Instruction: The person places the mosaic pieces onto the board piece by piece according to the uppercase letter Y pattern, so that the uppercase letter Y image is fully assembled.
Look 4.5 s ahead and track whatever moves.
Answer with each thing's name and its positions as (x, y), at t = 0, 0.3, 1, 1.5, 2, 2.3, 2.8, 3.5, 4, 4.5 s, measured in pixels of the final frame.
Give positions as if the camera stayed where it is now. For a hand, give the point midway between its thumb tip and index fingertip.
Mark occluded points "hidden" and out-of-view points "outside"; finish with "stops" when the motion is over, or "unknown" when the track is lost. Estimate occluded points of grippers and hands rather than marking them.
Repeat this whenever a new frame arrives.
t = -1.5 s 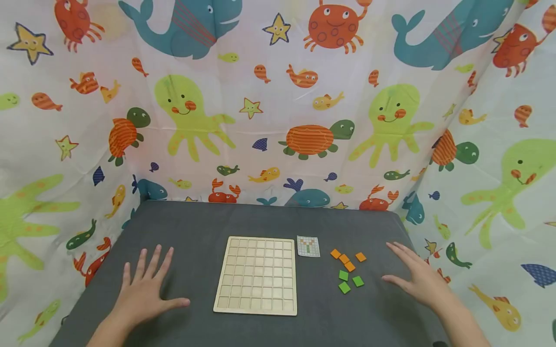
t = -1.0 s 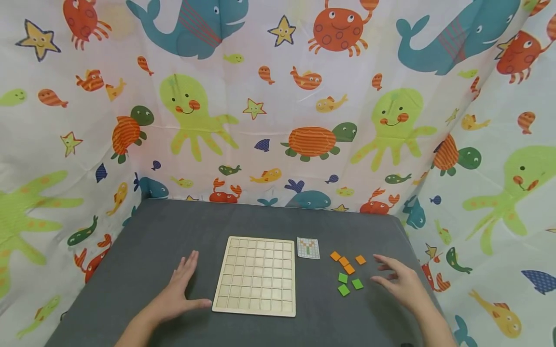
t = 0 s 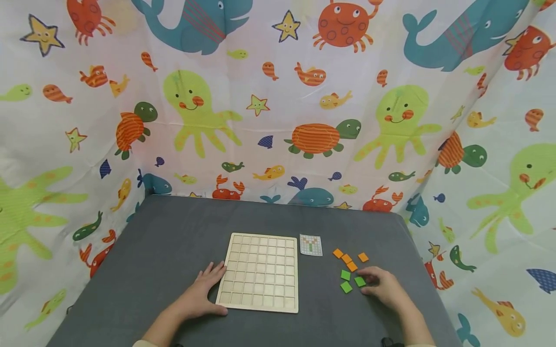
green square mosaic tile: (360, 281) (360, 283) (357, 275) (346, 269) (333, 268) (326, 268) (311, 270) (292, 273) (279, 276) (266, 280)
right hand: (359, 280) (358, 282) (357, 275) (346, 269) (333, 268) (326, 268) (312, 270) (292, 272) (280, 276) (267, 280)

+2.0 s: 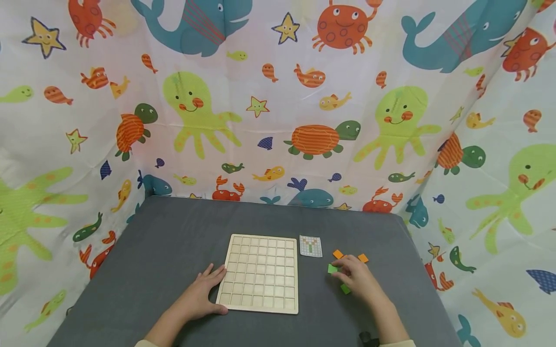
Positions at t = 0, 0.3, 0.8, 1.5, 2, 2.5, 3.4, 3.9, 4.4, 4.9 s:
green square mosaic tile: (333, 269) (326, 269) (311, 271) (292, 274) (278, 277) (266, 281) (259, 289) stops
right hand: (333, 269) (326, 269) (312, 271) (292, 273) (279, 277) (267, 281) (261, 289) (262, 284) (270, 278) (286, 273)

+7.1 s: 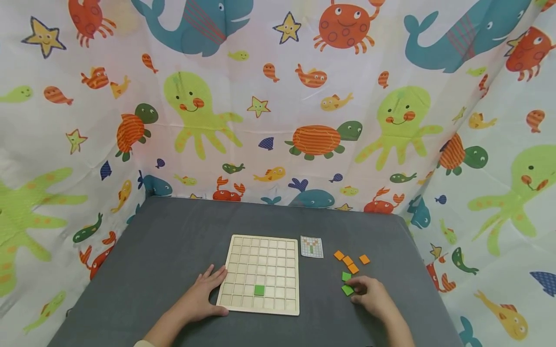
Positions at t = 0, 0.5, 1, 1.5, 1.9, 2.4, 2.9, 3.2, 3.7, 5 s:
green square mosaic tile: (347, 289) (346, 292) (343, 282) (332, 277) (321, 274) (308, 271) (300, 271) (294, 268) (284, 266) (262, 277)
right hand: (350, 290) (348, 293) (345, 283) (333, 278) (323, 274) (310, 271) (302, 270) (296, 268) (286, 265) (265, 277)

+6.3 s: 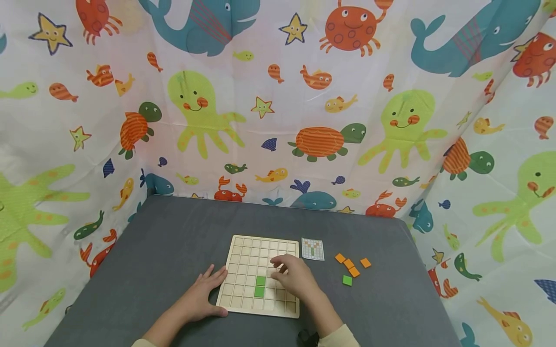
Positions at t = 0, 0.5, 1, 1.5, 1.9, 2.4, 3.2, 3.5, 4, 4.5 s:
right hand: (273, 266) (281, 264) (290, 264) (303, 265) (314, 264) (330, 267) (348, 276) (351, 279) stops

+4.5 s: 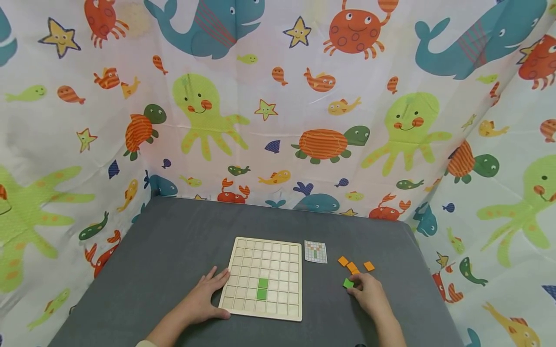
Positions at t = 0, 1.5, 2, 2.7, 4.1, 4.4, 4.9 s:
green square mosaic tile: (348, 284) (314, 270) (304, 267) (291, 265) (265, 272) stops
right hand: (350, 284) (316, 269) (305, 267) (292, 265) (267, 270) stops

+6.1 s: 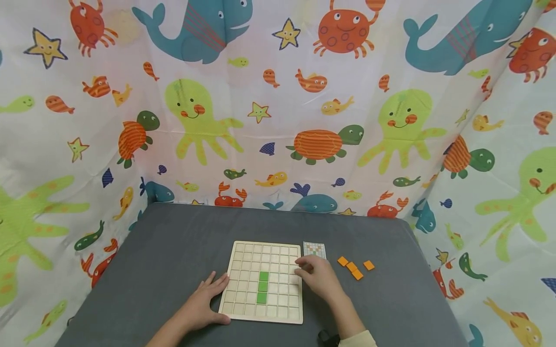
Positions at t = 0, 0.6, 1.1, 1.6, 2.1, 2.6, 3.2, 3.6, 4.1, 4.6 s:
right hand: (297, 265) (317, 263) (327, 261) (343, 262) (353, 261) (365, 260) (373, 259) (371, 261) stops

